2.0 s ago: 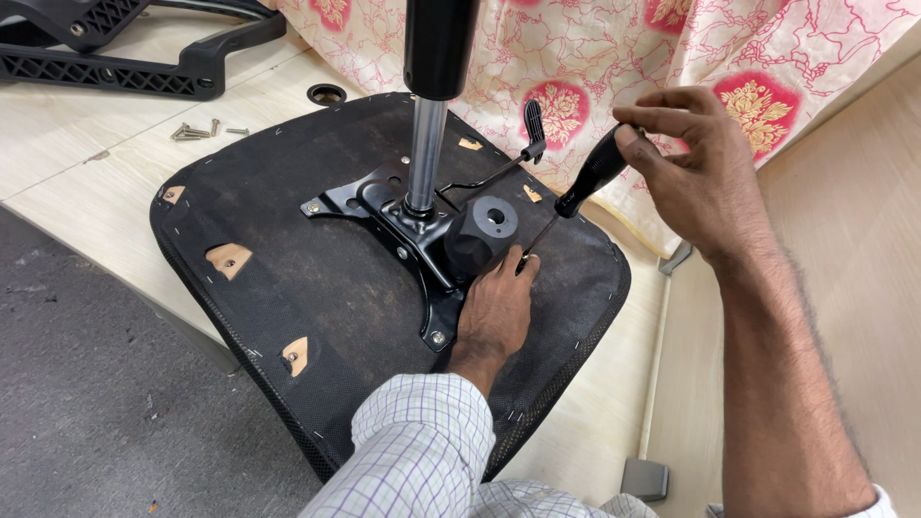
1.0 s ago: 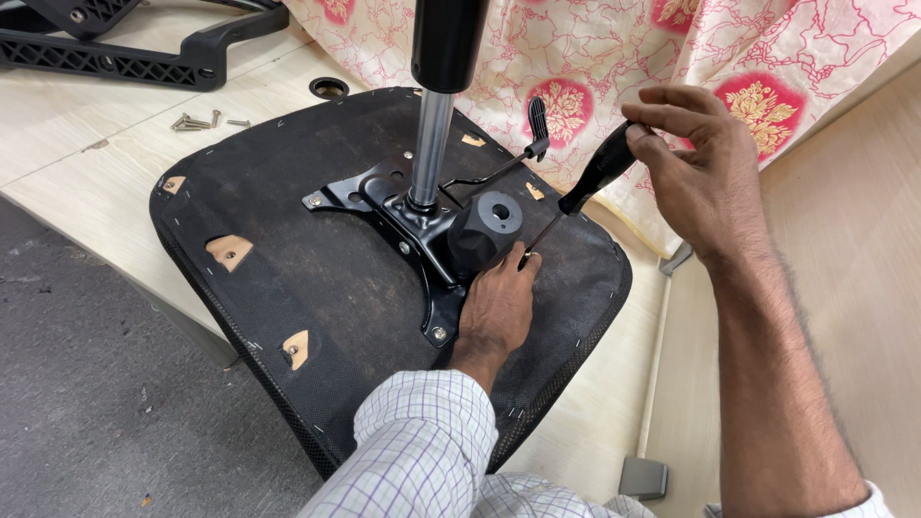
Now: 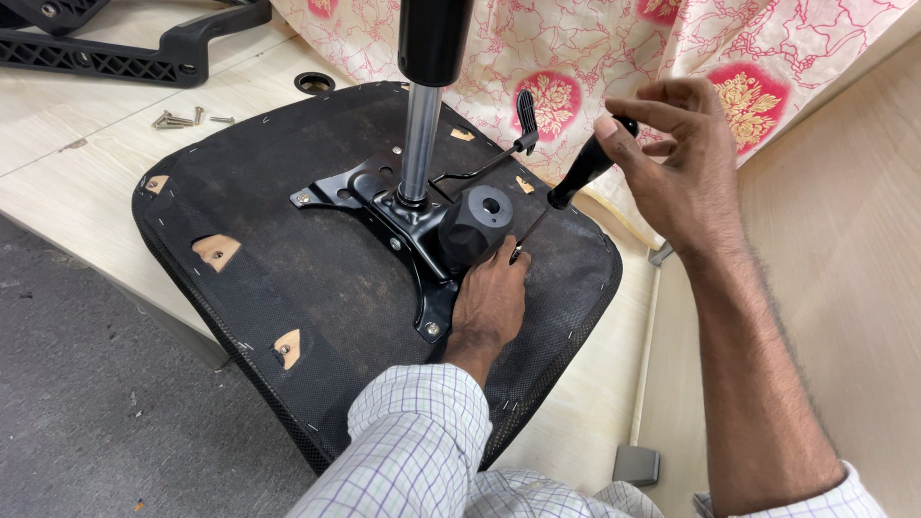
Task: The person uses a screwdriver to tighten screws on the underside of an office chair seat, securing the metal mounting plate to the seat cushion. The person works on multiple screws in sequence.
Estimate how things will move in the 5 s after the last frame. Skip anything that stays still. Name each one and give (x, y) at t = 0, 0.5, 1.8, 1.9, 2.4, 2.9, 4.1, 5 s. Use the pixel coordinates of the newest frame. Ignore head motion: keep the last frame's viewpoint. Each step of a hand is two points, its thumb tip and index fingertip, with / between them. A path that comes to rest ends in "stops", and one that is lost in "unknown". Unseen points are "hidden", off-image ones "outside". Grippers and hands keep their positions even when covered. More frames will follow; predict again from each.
right hand: (600, 129)/(611, 105) (604, 131)/(611, 112) (602, 131)/(592, 101) (594, 136)/(588, 108) (601, 130)/(602, 108) (602, 130)/(601, 108) (597, 130)/(590, 110) (597, 133)/(593, 108)

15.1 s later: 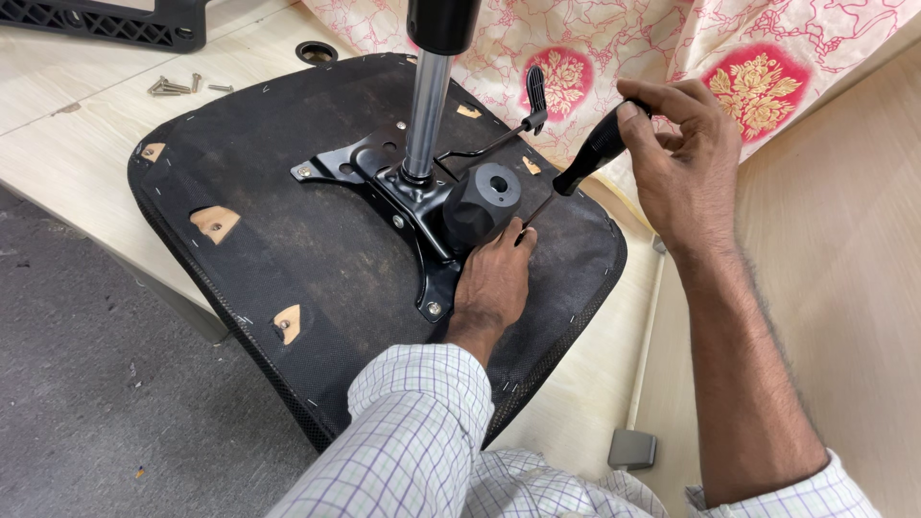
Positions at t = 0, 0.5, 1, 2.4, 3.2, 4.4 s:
right hand: (627, 108)/(618, 85) (626, 110)/(627, 90) (628, 105)/(617, 84) (598, 113)/(614, 95) (586, 133)/(608, 114) (623, 125)/(635, 104)

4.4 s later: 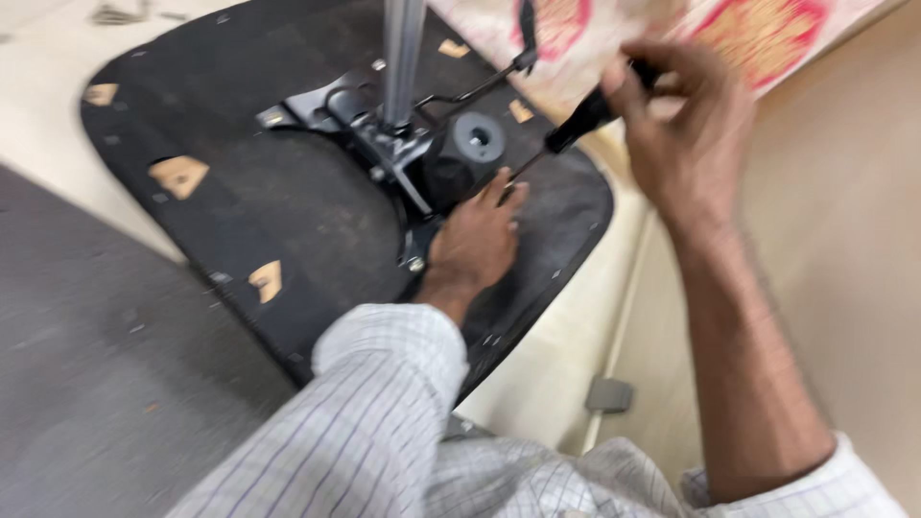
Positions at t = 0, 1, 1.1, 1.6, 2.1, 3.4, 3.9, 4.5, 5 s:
right hand: (614, 76)/(629, 51) (618, 78)/(631, 44) (607, 79)/(632, 57) (626, 81)/(625, 42) (631, 76)/(636, 42) (616, 80)/(615, 34) (617, 74)/(625, 37) (598, 68)/(624, 55) (603, 70)/(623, 50)

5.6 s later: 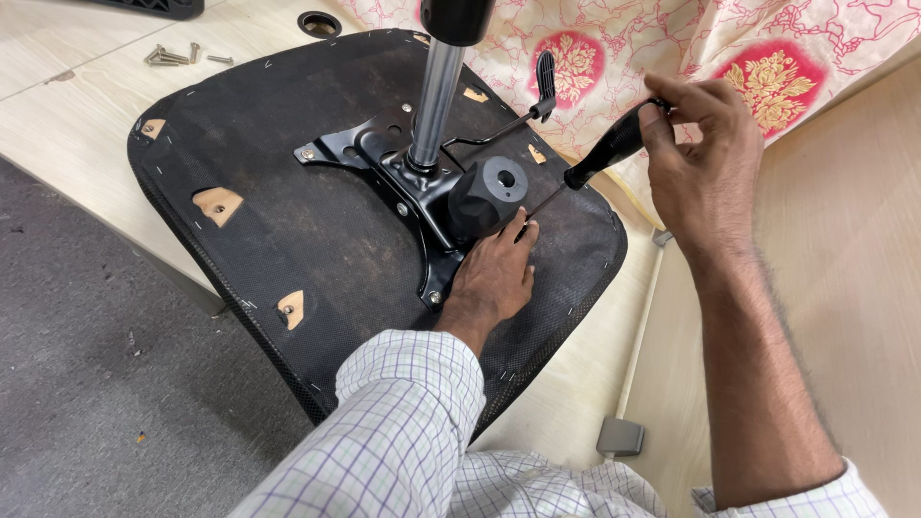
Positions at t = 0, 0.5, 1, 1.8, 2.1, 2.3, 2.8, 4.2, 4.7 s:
right hand: (644, 105)/(645, 76) (641, 108)/(634, 74) (640, 110)/(627, 73) (628, 114)/(641, 89) (636, 101)/(630, 72) (639, 105)/(638, 72) (629, 107)/(641, 87) (626, 113)/(643, 82) (645, 109)/(644, 79)

